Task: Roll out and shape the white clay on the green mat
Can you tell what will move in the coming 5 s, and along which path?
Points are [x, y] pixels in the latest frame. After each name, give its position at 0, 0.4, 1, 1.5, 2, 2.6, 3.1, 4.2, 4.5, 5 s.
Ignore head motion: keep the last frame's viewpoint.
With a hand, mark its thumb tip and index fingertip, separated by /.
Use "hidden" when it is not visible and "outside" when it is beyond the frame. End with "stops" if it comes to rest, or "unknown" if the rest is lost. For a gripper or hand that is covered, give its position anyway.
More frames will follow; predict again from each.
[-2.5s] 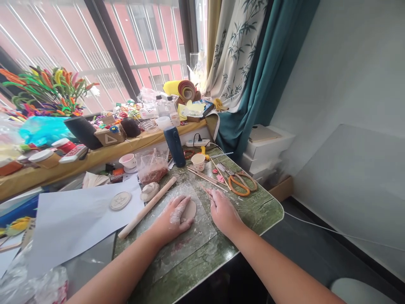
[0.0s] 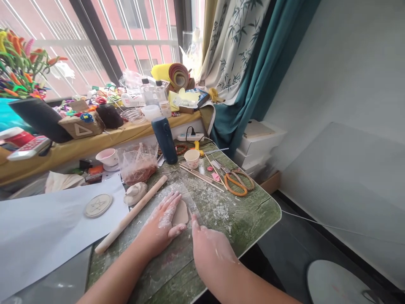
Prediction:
wooden clay modelling knife: [191, 215] [190, 223] [190, 227] [194, 223] [193, 220] [192, 217] [188, 206] [189, 212] [193, 201] [188, 202]
left hand: [185, 225]/[181, 196] [183, 221]/[181, 197] [180, 216]/[181, 198] [175, 212]/[179, 200] [177, 214]/[182, 201] [176, 217]/[182, 202] [178, 217]/[181, 201] [176, 214]/[179, 198] [168, 210]/[170, 196] [178, 246]/[165, 195]
right hand: [204, 244]/[194, 219] [196, 261]/[190, 229] [204, 264]/[194, 232] [200, 219]/[203, 218] [198, 216]/[203, 210] [197, 215]/[200, 206] [191, 206]/[193, 198] [202, 233]/[190, 215] [205, 214]/[195, 202] [196, 210]/[188, 202]

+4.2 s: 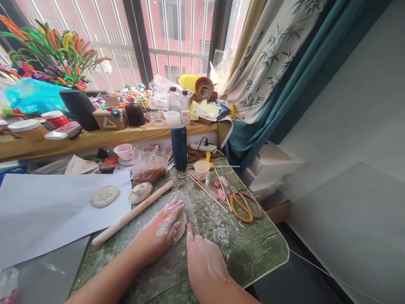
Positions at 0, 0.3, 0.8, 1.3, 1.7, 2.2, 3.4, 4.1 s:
white clay slab: [179, 225] [175, 226] [174, 228] [171, 226] [173, 231] stops
wooden clay modelling knife: [189, 224] [196, 214] [190, 213] [188, 203] [187, 213] [183, 214] [189, 218] [190, 224]
left hand: [177, 223]/[183, 207] [170, 217]/[174, 203] [172, 259]/[169, 200] [171, 257]/[169, 201] [170, 263]/[171, 202] stops
right hand: [199, 252]/[189, 228] [205, 231]/[197, 216] [197, 224]/[190, 213] [200, 212]/[188, 206] [199, 215]/[186, 210] [197, 213]/[182, 211] [209, 231]/[193, 219] [204, 240]/[191, 224]

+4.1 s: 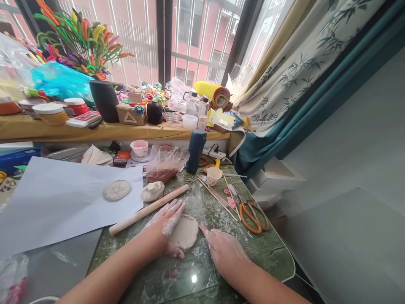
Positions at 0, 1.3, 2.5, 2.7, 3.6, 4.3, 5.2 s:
white clay slab: [184, 232] [184, 231] [183, 231] [184, 228] [185, 225] [190, 228] [193, 223]
wooden clay modelling knife: [200, 226] [202, 225] [198, 232] [200, 230] hidden [196, 240] [208, 224]
left hand: [181, 263]/[184, 204] [178, 249]/[187, 209] [177, 246]/[187, 209] [178, 246]/[187, 209] [185, 242]/[187, 207] [189, 242]/[198, 221] [194, 230]/[200, 212]
right hand: [214, 244]/[201, 227] [215, 248]/[202, 227] [214, 260]/[200, 234] [215, 261]/[202, 233] [203, 262]/[194, 234] [212, 273]/[199, 244] [223, 249]/[211, 225]

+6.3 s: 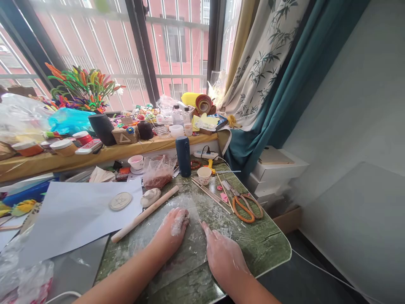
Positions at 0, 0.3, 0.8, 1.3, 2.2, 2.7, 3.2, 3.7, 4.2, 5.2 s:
white clay slab: [185, 220] [184, 218] [173, 224] [173, 224] [172, 225] [171, 226] [174, 227] [180, 229] [175, 229] [166, 227]
wooden clay modelling knife: [202, 223] [199, 223] [184, 246] [182, 248] [183, 244] [183, 244] [183, 242] [213, 223] [209, 224] [214, 220]
left hand: [186, 221]/[189, 219] [185, 218]/[189, 214] [172, 203]/[179, 204] [169, 204]/[179, 207] [171, 207]/[180, 209] [168, 207]/[179, 207] [177, 224]/[184, 212] [186, 248]/[191, 216] [182, 225]/[189, 219] [150, 203]/[165, 202]
right hand: [214, 243]/[204, 224] [212, 244]/[202, 225] [201, 256]/[188, 243] [192, 257]/[183, 254] [191, 249]/[186, 251] [188, 248]/[184, 249] [186, 244]/[185, 249] [215, 226]/[213, 228] [212, 228]/[212, 232] [171, 243]/[166, 221]

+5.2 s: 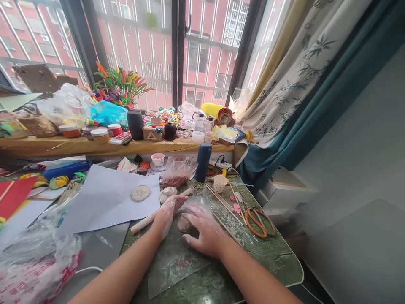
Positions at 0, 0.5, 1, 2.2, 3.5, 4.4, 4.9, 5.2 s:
white clay slab: [185, 223] [185, 225] [190, 232] [195, 243] [201, 251] [204, 244] [205, 224] [210, 219]
left hand: [176, 197]/[185, 200] [177, 198]/[184, 204] [185, 202]/[189, 208] [190, 206]/[191, 210] [190, 205]/[191, 211] [194, 217]/[196, 211] stops
right hand: [188, 240]/[185, 217] [181, 240]/[177, 227] [185, 242]/[188, 239] [189, 249]/[190, 235] [201, 272]/[200, 229] [202, 241]/[200, 240] [201, 229]/[199, 216] [204, 224]/[205, 210]

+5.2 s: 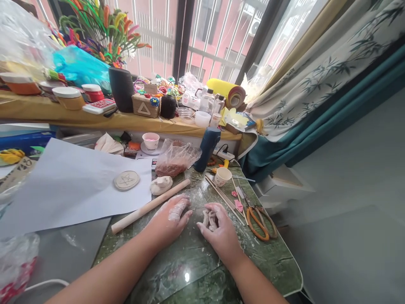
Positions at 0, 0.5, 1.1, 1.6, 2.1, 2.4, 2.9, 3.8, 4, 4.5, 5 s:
white clay slab: [210, 220] [205, 227] [196, 236] [199, 240] [180, 196] [178, 191] [179, 193] [178, 197] stops
left hand: [189, 213]/[191, 207] [190, 219]/[193, 213] [198, 250]/[203, 227] [200, 248]/[209, 234] [187, 195]/[186, 193] [183, 191]/[184, 190] [183, 191]/[185, 189] [176, 185]/[184, 189] [175, 185]/[184, 188] [175, 187]/[185, 191] [174, 187]/[184, 193]
right hand: [203, 224]/[205, 209] [204, 236]/[209, 214] [204, 249]/[198, 230] [214, 227]/[212, 218] [204, 250]/[201, 252] [206, 249]/[206, 261] [204, 235]/[201, 240] [206, 245]/[204, 250] [208, 240]/[206, 246] [207, 253]/[204, 252] [208, 242]/[208, 250]

